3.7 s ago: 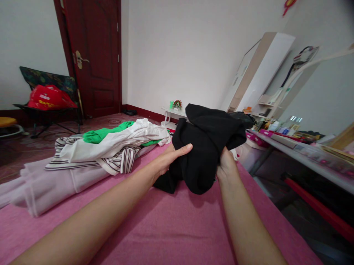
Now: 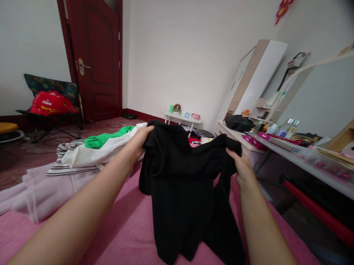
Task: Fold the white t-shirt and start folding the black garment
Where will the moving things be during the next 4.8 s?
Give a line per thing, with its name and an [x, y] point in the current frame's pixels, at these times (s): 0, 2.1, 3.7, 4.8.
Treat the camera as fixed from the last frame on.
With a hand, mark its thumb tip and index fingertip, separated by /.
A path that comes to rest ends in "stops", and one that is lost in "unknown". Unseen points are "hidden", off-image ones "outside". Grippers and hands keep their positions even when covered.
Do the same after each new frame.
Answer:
black long-sleeved garment: [188, 188] [187, 167] [214, 213] [190, 220]
left hand: [158, 129]/[159, 129] [138, 177]/[158, 170] [104, 145]/[119, 145] [132, 214]/[123, 219]
right hand: [226, 149]/[229, 147] [229, 208]/[221, 190] [293, 206]/[277, 198] unknown

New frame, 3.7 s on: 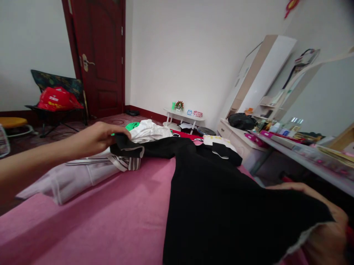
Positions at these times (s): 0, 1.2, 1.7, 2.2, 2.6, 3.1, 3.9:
black long-sleeved garment: [218, 199] [197, 204] [182, 202] [185, 192] [184, 190] [185, 185] [185, 191]
left hand: [117, 138]/[130, 139] [147, 197]/[139, 202] [188, 190]/[194, 177] [176, 157]/[176, 151] [172, 150]/[171, 141] [173, 137]/[171, 138] [182, 151]/[181, 146]

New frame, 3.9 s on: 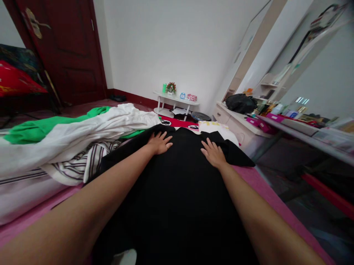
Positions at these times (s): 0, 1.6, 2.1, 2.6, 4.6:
black long-sleeved garment: [177, 191] [173, 235] [174, 212] [191, 203] [200, 184]
left hand: [173, 143]/[172, 137] outside [92, 194]/[91, 191] [137, 54]/[138, 63] [203, 238]/[208, 254]
right hand: [202, 149]/[202, 142] outside [160, 182]/[161, 165] [151, 204]/[142, 202] [210, 133]/[210, 125]

